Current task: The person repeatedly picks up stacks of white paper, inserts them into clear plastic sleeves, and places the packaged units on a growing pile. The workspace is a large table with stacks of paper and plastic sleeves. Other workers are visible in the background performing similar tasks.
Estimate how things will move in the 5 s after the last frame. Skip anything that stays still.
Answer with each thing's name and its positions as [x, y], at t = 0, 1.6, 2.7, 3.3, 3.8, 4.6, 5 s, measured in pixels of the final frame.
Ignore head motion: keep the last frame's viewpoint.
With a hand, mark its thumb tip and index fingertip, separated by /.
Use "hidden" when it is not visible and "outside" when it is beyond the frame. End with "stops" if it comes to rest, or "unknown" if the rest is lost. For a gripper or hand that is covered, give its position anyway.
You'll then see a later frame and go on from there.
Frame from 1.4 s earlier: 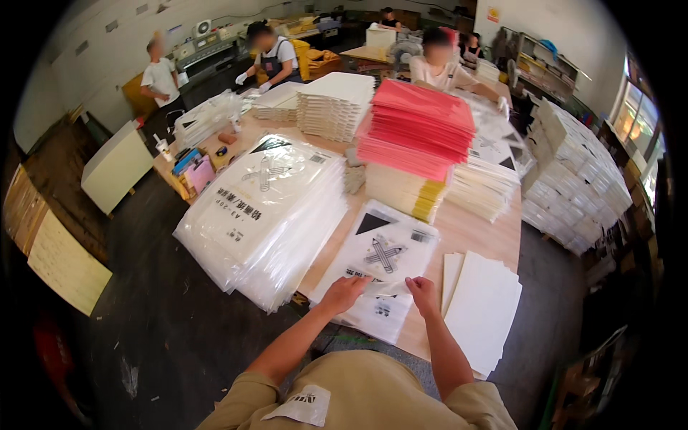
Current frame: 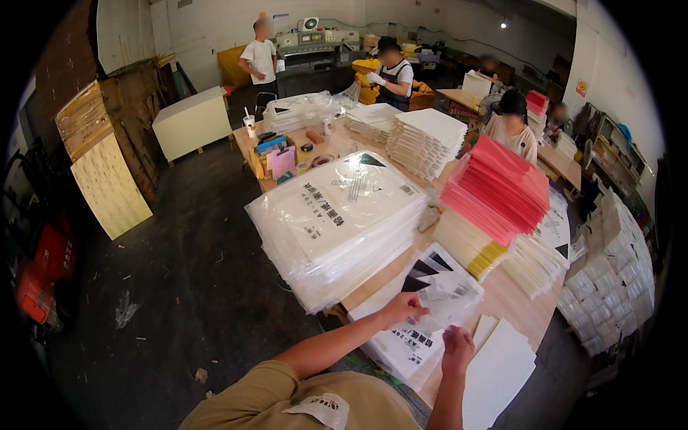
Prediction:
clear printed plastic sleeve: [443, 301] [429, 320] [435, 315] [437, 326] stops
thin stack of white paper: [498, 376] [498, 376] [498, 376] [498, 376] [498, 376] [499, 386] [487, 398]
left hand: [427, 311]/[418, 311] [384, 300]/[388, 301] [438, 332]/[449, 329] [422, 339]/[437, 334] [418, 407]/[427, 407] [462, 382]/[462, 384] [445, 408]/[452, 396]
right hand: [460, 330]/[458, 331] [474, 337]/[473, 331] [430, 357]/[434, 358] [431, 378]/[436, 380] [445, 410]/[454, 404] [458, 411]/[462, 409] [507, 422]/[511, 421]

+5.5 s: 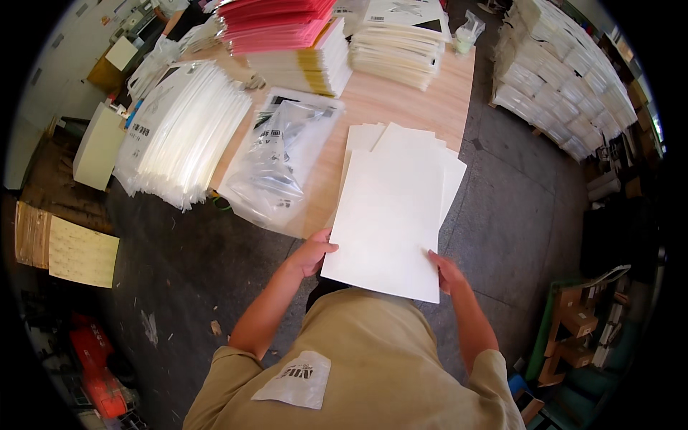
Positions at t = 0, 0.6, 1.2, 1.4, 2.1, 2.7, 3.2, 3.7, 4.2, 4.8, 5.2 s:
clear printed plastic sleeve: [276, 159] [276, 159] [276, 159] [276, 159] [276, 159] [273, 155] [275, 176] [284, 144] [295, 154] [327, 152] [308, 168]
thin stack of white paper: [387, 220] [393, 216] [434, 161] [459, 156] [416, 180] [329, 230] [315, 233] [300, 171] [288, 172] [332, 159] [309, 172]
left hand: [339, 247]/[348, 231] [343, 243]/[348, 225] [416, 280]/[417, 231] [414, 291]/[425, 248] [399, 255]/[374, 191] [257, 191]/[247, 182] [271, 229]/[269, 213] [267, 240]/[267, 230] [258, 248]/[245, 212] [252, 230]/[253, 224] [258, 232]/[261, 233]
right hand: [432, 251]/[426, 257] [435, 248]/[425, 245] [436, 228]/[425, 208] [430, 238]/[425, 214] [407, 267]/[408, 253] [363, 278]/[363, 258] [323, 271]/[334, 258] [295, 194]/[302, 195] [300, 177]/[300, 172] [348, 166]/[340, 162] [310, 180]/[338, 174]

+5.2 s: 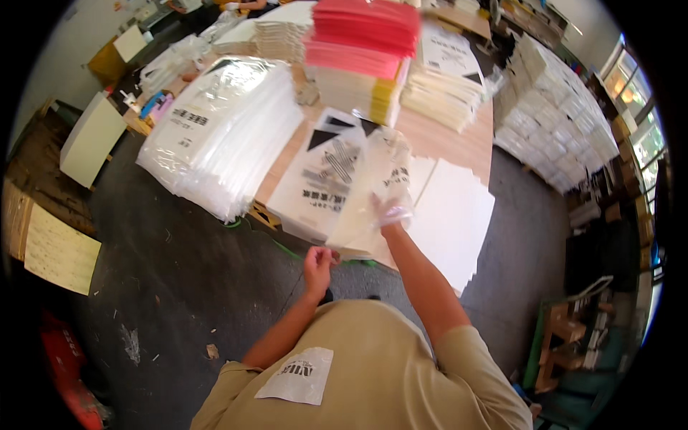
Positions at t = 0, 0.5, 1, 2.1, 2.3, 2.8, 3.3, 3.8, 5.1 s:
clear printed plastic sleeve: [374, 191] [343, 202] [350, 204] [384, 212] [363, 222] [160, 68] [194, 114] hidden [211, 112]
thin stack of white paper: [370, 196] [343, 205] [350, 206] [384, 219] [365, 228] [156, 70] [199, 114] hidden [212, 113]
left hand: [328, 251]/[330, 253] [309, 240]/[312, 239] [319, 244]/[319, 233] [233, 193]/[245, 171] [236, 164]/[248, 164] [101, 85]/[105, 74] [141, 156]/[142, 151] [140, 163]/[138, 162] [174, 117]/[173, 115]
right hand: [378, 203]/[398, 201] [359, 225]/[388, 209] [376, 264]/[377, 263] [493, 213]/[479, 220] [458, 153]/[449, 158] [225, 66]/[220, 70] [210, 132]/[214, 120] unknown

